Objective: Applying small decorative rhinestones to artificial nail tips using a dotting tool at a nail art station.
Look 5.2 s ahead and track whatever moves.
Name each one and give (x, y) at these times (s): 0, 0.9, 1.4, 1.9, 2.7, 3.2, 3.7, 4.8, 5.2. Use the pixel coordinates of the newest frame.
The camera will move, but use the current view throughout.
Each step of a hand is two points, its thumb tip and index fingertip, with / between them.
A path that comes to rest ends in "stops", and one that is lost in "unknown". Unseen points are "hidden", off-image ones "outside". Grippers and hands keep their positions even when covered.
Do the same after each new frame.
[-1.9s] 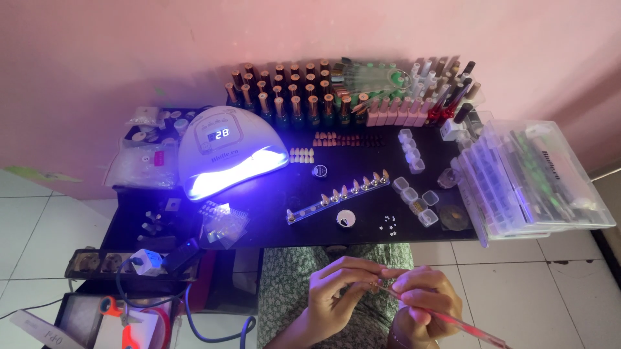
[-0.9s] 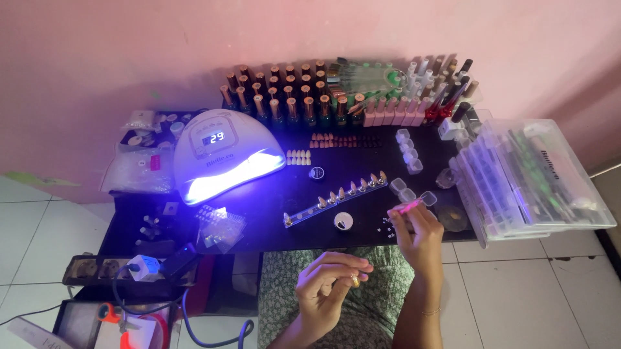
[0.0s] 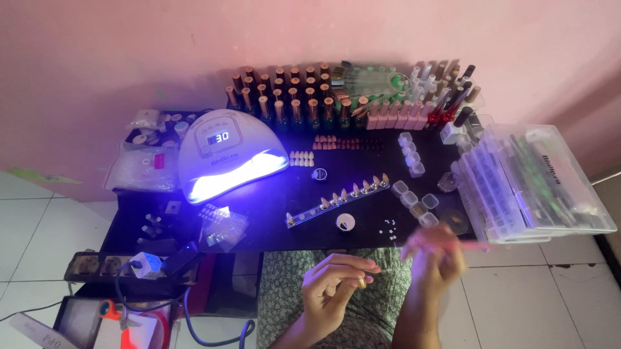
pink dotting tool: (446, 246) (452, 315) (452, 313) (452, 312) (447, 232) (409, 209) (405, 205) (402, 324) (404, 326)
artificial nail tip on gold holder: (362, 282) (374, 292) (374, 291) (374, 291) (360, 282) (352, 275) (351, 277) (371, 285) (372, 285)
left hand: (358, 277)/(367, 276) (371, 285)/(378, 284) (369, 286)/(378, 285) (371, 285)/(379, 284) (358, 276)/(364, 276) (347, 271)/(353, 268) (347, 271)/(352, 271) (373, 282)/(372, 282) (373, 282)/(372, 282)
right hand: (431, 239)/(420, 248) (427, 315)/(404, 298) (427, 315)/(405, 297) (427, 315)/(405, 297) (429, 222)/(418, 226) (395, 210)/(394, 213) (391, 207)/(392, 215) (410, 344)/(398, 325) (406, 345)/(395, 319)

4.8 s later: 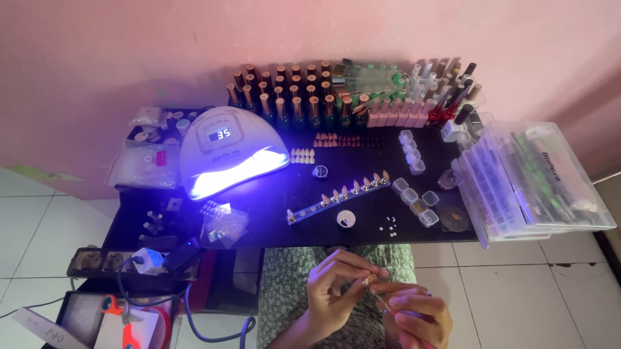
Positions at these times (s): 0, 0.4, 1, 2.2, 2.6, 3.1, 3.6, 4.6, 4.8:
pink dotting tool: (400, 319) (402, 321) (402, 321) (450, 309) (448, 313) (448, 314) (448, 318) (441, 324) (479, 307)
right hand: (408, 339)/(396, 320) (403, 340)/(394, 315) (397, 334)/(390, 311) (433, 312)/(414, 291) (430, 317)/(411, 295) (428, 317)/(408, 295) (423, 317)/(404, 300) (420, 326)/(407, 309) (460, 296)/(449, 289)

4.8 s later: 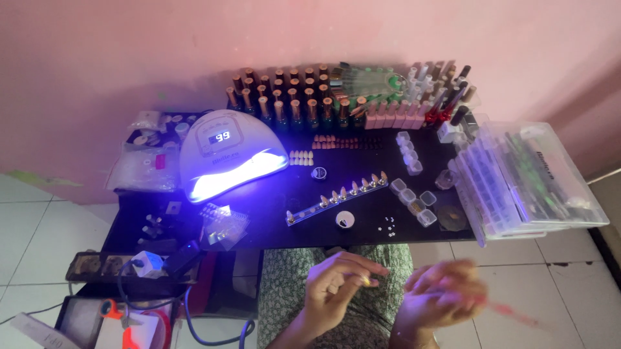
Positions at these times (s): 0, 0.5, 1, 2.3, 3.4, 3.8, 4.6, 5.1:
pink dotting tool: (477, 304) (442, 229) (432, 228) (438, 297) (458, 323) (442, 320) stops
artificial nail tip on gold holder: (366, 281) (351, 267) (350, 269) (373, 314) (379, 313) (381, 315) stops
clear four-compartment box with gold beads: (412, 202) (412, 202) (415, 201) (373, 277) (377, 275) (380, 277) stops
left hand: (363, 274)/(370, 277) (350, 265)/(358, 261) (351, 266)/(359, 266) (376, 305)/(381, 304) (382, 304)/(388, 302) (383, 307)/(389, 307) stops
right hand: (458, 294)/(447, 287) (426, 229)/(442, 219) (421, 223)/(432, 226) (412, 304)/(422, 297) (436, 317)/(433, 301) (419, 311)/(415, 297) (411, 307)/(410, 293) (412, 309)/(409, 293)

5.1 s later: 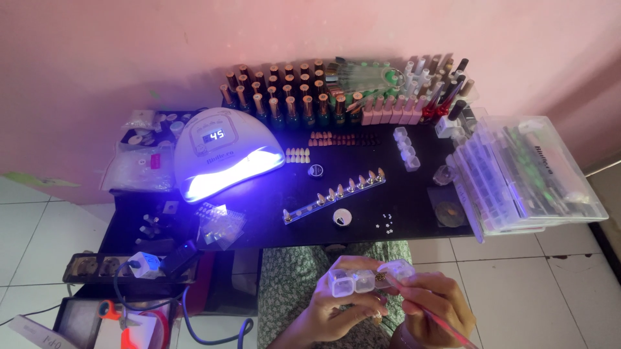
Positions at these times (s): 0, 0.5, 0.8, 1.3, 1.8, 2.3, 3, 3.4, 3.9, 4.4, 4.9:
pink dotting tool: (437, 319) (461, 303) (451, 288) (448, 298) (446, 299) (445, 298) (450, 297) (450, 318) (441, 327) (439, 325) (458, 316)
artificial nail tip on gold holder: (377, 317) (376, 307) (377, 301) (375, 300) (375, 300) (375, 300) (374, 301) (374, 317) (379, 321) stops
clear four-compartment box with gold beads: (373, 281) (370, 272) (370, 267) (369, 268) (369, 268) (369, 267) (369, 268) (371, 282) stops
left hand: (378, 306)/(385, 308) (379, 298)/(383, 296) (375, 297)/(383, 294) (373, 297)/(381, 294) (375, 298)/(381, 295) (374, 297)/(382, 292) (373, 296)/(380, 295) (377, 309)/(382, 305) stops
right hand: (407, 308)/(404, 292) (441, 294)/(432, 291) (442, 291)/(430, 279) (436, 300)/(425, 293) (432, 301)/(421, 295) (430, 299)/(418, 294) (438, 296)/(428, 291) (424, 310)/(427, 302) (414, 311)/(414, 302) (412, 308)/(412, 301) (436, 309)/(438, 298)

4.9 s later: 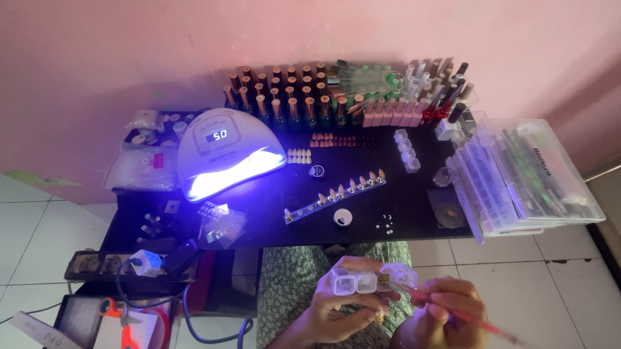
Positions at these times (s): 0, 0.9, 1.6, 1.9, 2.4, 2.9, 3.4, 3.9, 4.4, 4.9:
pink dotting tool: (456, 314) (441, 303) (433, 314) (434, 315) (435, 314) (435, 309) stops
artificial nail tip on gold holder: (379, 316) (369, 301) stops
clear four-compartment box with gold beads: (375, 281) (362, 269) stops
left hand: (380, 309)/(385, 306) (370, 296)/(375, 295) (365, 297)/(371, 292) stops
right hand: (435, 308)/(436, 297) (433, 308)/(425, 296) (420, 315)/(415, 307) (420, 315)/(414, 307) (421, 316)/(414, 306) (423, 314)/(417, 300) stops

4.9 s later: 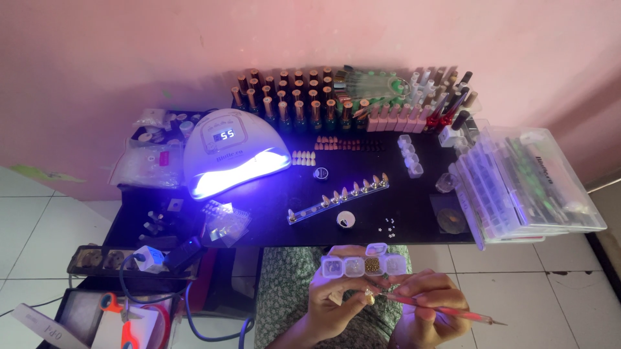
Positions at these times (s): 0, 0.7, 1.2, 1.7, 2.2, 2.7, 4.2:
pink dotting tool: (440, 308) (440, 309) (441, 307) (446, 304) (452, 260) (417, 258) (445, 316)
artificial nail tip on gold holder: (370, 298) (369, 298) (369, 298) (371, 294) (348, 287) (347, 284) (377, 315)
clear four-compartment box with gold beads: (364, 266) (364, 266) (363, 265) (363, 264) (343, 257) (342, 255) (371, 280)
left hand: (369, 297)/(375, 291) (368, 297)/(376, 292) (368, 295)/(376, 291) (369, 291)/(377, 289) (349, 284)/(357, 279) (347, 281)/(355, 278) (378, 304)/(383, 305)
right hand: (425, 310)/(418, 301) (426, 311)/(419, 302) (428, 311)/(421, 300) (437, 313)/(427, 298) (440, 253)/(436, 261) (393, 259)/(384, 251) (414, 299)/(406, 286)

